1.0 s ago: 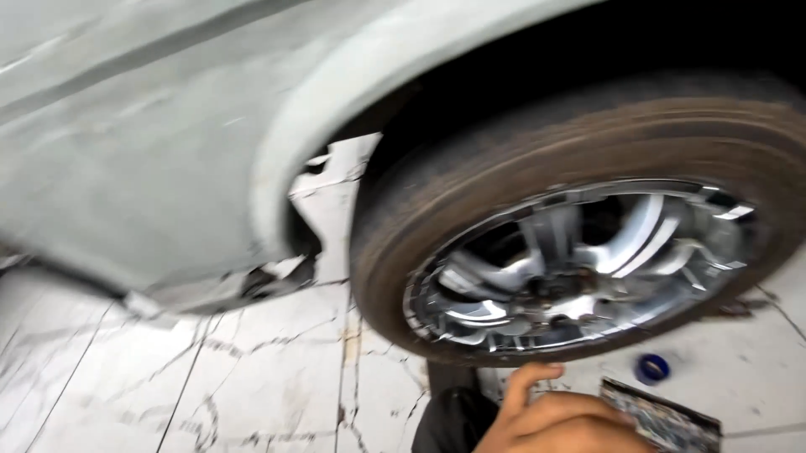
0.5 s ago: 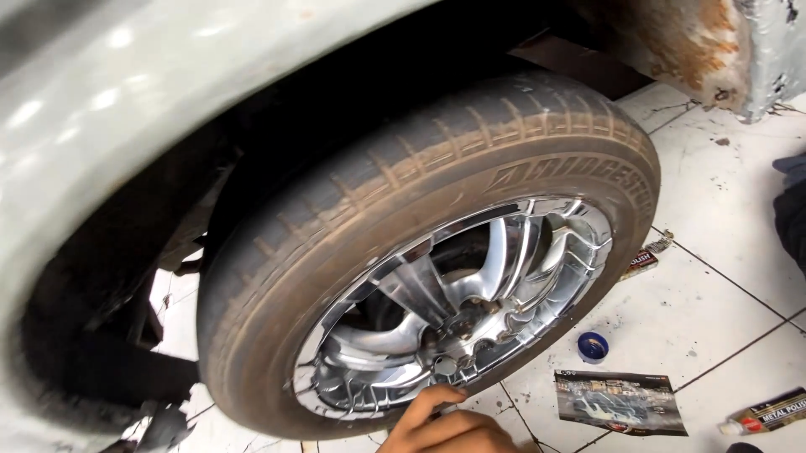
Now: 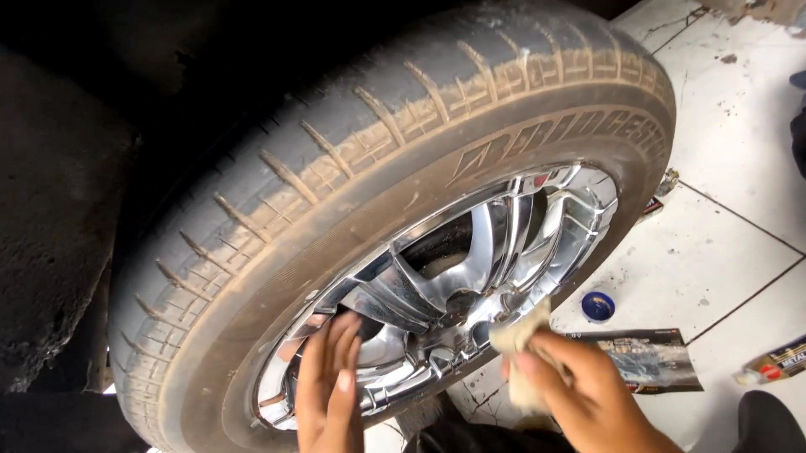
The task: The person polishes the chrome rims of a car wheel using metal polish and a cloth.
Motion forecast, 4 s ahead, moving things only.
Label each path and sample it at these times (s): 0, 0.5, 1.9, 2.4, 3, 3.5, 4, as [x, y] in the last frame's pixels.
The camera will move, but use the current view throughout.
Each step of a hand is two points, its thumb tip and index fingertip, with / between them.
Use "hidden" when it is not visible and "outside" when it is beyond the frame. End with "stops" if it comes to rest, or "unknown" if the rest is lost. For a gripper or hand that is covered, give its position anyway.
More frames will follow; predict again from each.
small beige polishing cloth: hidden [517, 297] [471, 280] [483, 307] [683, 391] [669, 371] [660, 373]
dark printed card smeared with polish: [633, 361] [633, 361] [633, 361] [633, 361] [621, 362] [614, 352] [609, 352]
left hand: [372, 381]/[358, 334] [359, 293]/[376, 260] [369, 308]/[402, 279] [379, 311]/[411, 274] [407, 374]/[409, 316] [562, 358]/[541, 342] [573, 346]/[561, 346]

